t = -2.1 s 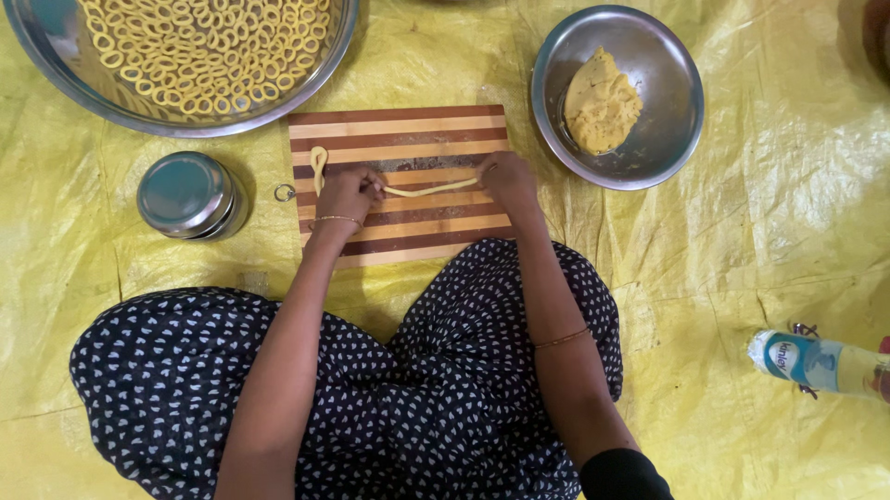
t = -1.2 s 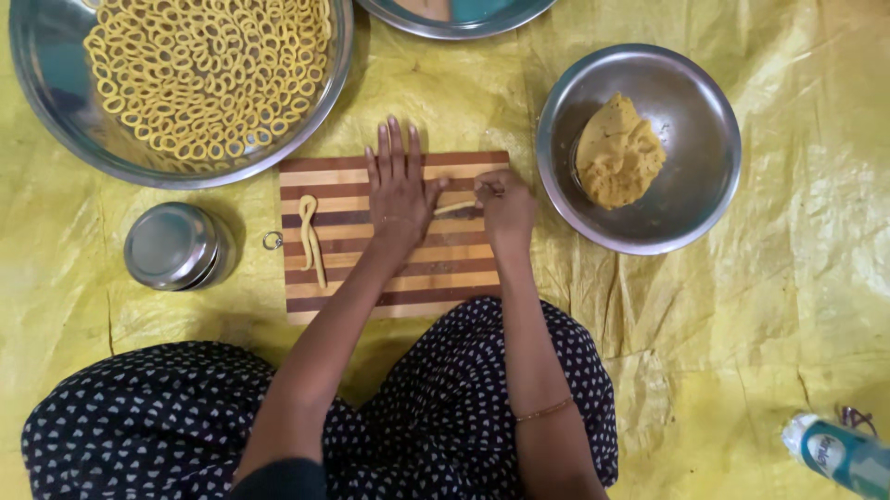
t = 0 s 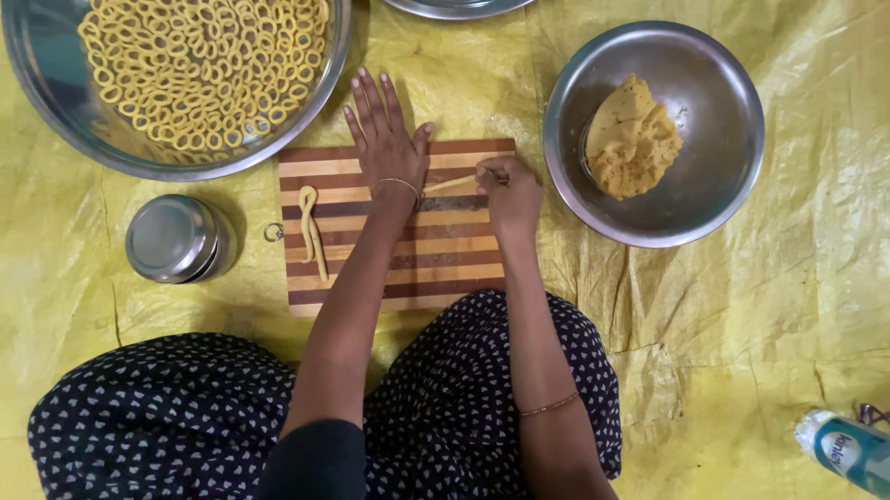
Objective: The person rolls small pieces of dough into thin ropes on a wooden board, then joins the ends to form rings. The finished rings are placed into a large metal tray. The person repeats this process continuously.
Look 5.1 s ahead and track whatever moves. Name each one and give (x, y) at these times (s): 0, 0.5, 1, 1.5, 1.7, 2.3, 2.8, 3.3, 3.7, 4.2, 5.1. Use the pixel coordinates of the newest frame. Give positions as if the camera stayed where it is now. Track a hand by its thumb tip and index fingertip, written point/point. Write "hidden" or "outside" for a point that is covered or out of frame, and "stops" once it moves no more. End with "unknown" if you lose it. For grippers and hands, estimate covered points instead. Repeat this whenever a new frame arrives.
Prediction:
thin dough rope: (428, 189) (433, 249) (431, 187) (432, 241) (426, 253) (430, 209) (422, 254) (420, 204) (420, 243) (422, 207) (439, 207)
left hand: (430, 114)/(380, 72) (454, 254)/(420, 205) (436, 133)/(394, 89) (454, 233)/(426, 181) (471, 263)/(441, 206) (473, 159)/(436, 109) (421, 233)/(377, 191) (413, 130)/(374, 84) (421, 209)/(384, 162) (433, 148)/(396, 100) (461, 137)/(419, 90)

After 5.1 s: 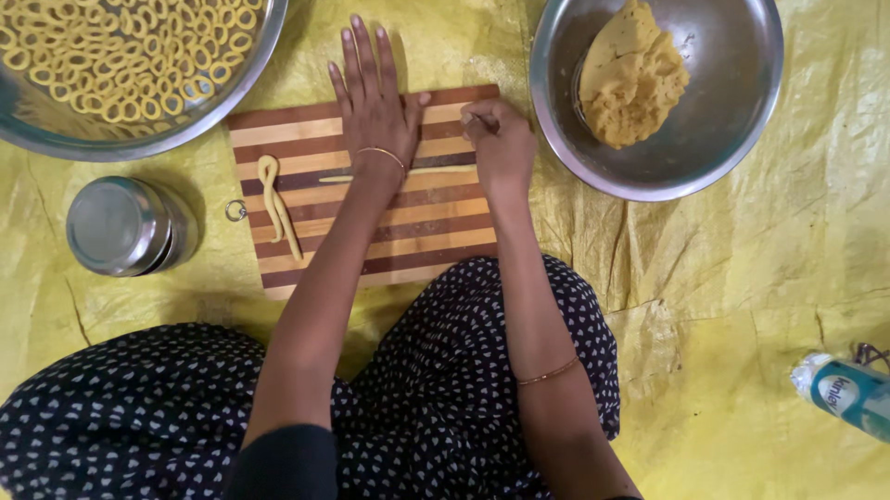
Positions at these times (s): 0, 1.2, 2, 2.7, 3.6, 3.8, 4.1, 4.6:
thin dough rope: (413, 171) (401, 230) (406, 226) (386, 227) (397, 239) (396, 234) (361, 231) (353, 221)
small dough ring: hidden hidden hidden hidden (362, 223) (329, 205) (319, 201) (311, 204)
left hand: (431, 89)/(377, 35) (340, 216)/(346, 205) (361, 227)/(380, 221) (351, 219)/(358, 211) (351, 236)/(353, 226) (328, 211)/(333, 203) (316, 208)/(321, 204) (313, 210)/(316, 203)
right hand: (469, 122)/(469, 114) (385, 238)/(378, 229) (398, 232)/(391, 215) (384, 231)/(383, 185) (385, 227)/(393, 173) (385, 217)/(382, 181) (372, 254)/(335, 230) (367, 252)/(343, 232)

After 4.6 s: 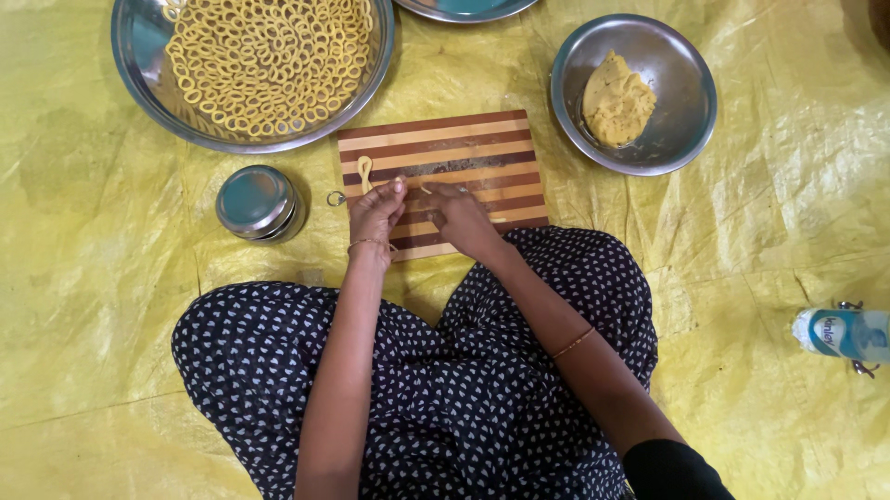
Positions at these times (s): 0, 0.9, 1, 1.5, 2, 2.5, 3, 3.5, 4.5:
small dough ring: (400, 183) (404, 185) (404, 185) (403, 184) (404, 188) (413, 195) (413, 196) (413, 194) (355, 75)
left hand: (403, 186)/(402, 185) (404, 186)/(406, 182) (404, 185)/(407, 183) (403, 186)/(406, 185) (407, 189)/(406, 184) (414, 200)/(412, 195) (409, 203)/(411, 203) (415, 206)/(410, 200) (356, 73)/(350, 73)
right hand: (438, 217)/(421, 202) (435, 216)/(420, 201) (435, 216)/(421, 201) (434, 216)/(422, 204) (433, 216)/(420, 203) (425, 219)/(417, 196) (425, 221)/(416, 200) (424, 218)/(415, 196) (424, 188)/(418, 171)

